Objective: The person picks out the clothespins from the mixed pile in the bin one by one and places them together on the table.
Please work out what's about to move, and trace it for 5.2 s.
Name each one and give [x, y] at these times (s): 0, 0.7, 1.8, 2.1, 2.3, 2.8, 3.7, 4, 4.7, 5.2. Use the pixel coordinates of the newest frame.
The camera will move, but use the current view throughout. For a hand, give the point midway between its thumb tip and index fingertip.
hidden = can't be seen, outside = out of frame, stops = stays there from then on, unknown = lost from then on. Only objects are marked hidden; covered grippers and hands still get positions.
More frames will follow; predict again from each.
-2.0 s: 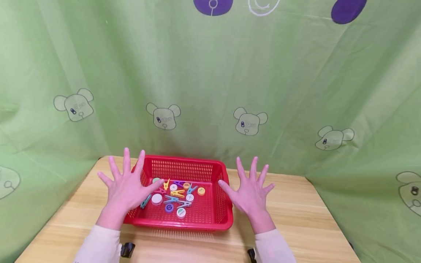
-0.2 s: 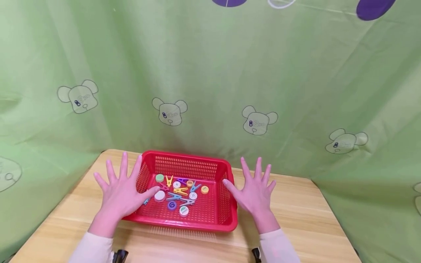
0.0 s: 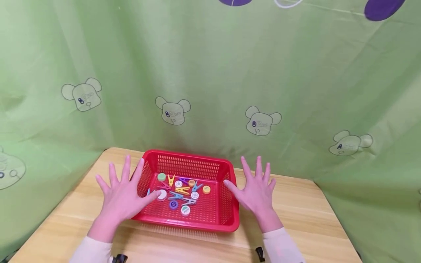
light blue clothespin: [197, 188] [197, 188] [197, 188] [197, 188] [197, 188] [197, 188] [197, 188] [187, 181] stops
left hand: [163, 174] [162, 189] stops
right hand: [244, 168] [233, 159] [225, 140] [220, 143] [216, 147] [208, 153] [198, 158] [193, 154] [192, 160] [189, 161]

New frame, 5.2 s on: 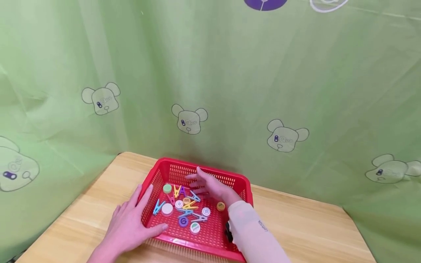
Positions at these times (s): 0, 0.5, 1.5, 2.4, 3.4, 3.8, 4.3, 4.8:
right hand: [202, 172] [200, 180] [204, 191] [201, 186] [199, 190] [202, 191] [201, 192] [203, 195]

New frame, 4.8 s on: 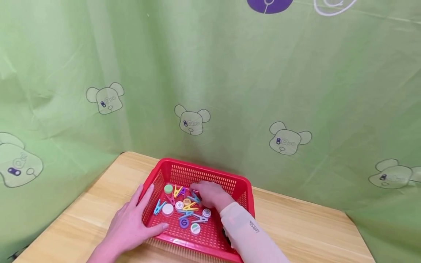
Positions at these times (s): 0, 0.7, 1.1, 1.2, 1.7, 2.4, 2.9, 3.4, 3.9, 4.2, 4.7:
light blue clothespin: [195, 199] [196, 196] [201, 194] [203, 194] [207, 189] [217, 182] [232, 184] [246, 188] [254, 191] [259, 197] [269, 206]
right hand: [204, 196] [205, 196] [211, 194] [212, 193] [217, 189] [229, 183] [244, 185] [256, 189] [265, 192] [271, 198] [280, 208]

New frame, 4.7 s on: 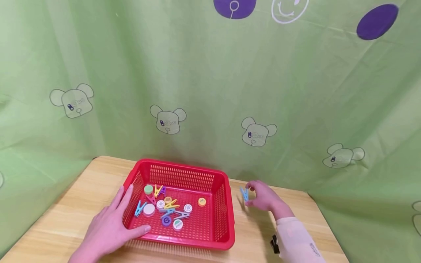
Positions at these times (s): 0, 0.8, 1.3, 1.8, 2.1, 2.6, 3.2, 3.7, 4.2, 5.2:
light blue clothespin: [245, 194] [248, 202] [247, 203] [247, 203] [247, 203] [248, 204] [248, 203] [247, 202] [247, 200] [244, 200]
right hand: [255, 194] [258, 203] [257, 203] [256, 203] [257, 203] [257, 203] [260, 202] [263, 197] [261, 198] [254, 201]

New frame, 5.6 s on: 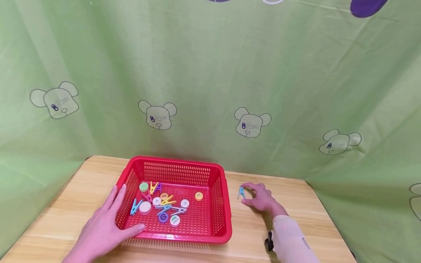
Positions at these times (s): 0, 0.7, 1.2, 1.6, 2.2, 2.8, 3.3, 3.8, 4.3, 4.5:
right hand: [251, 192] [249, 190] [252, 187] [248, 178] [240, 168] [223, 158] [210, 157] [198, 160] [187, 168] [182, 170]

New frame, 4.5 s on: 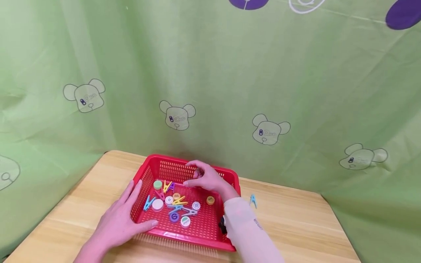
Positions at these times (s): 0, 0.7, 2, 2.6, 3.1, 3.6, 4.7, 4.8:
right hand: [196, 172] [186, 186] [183, 190] [182, 189] stops

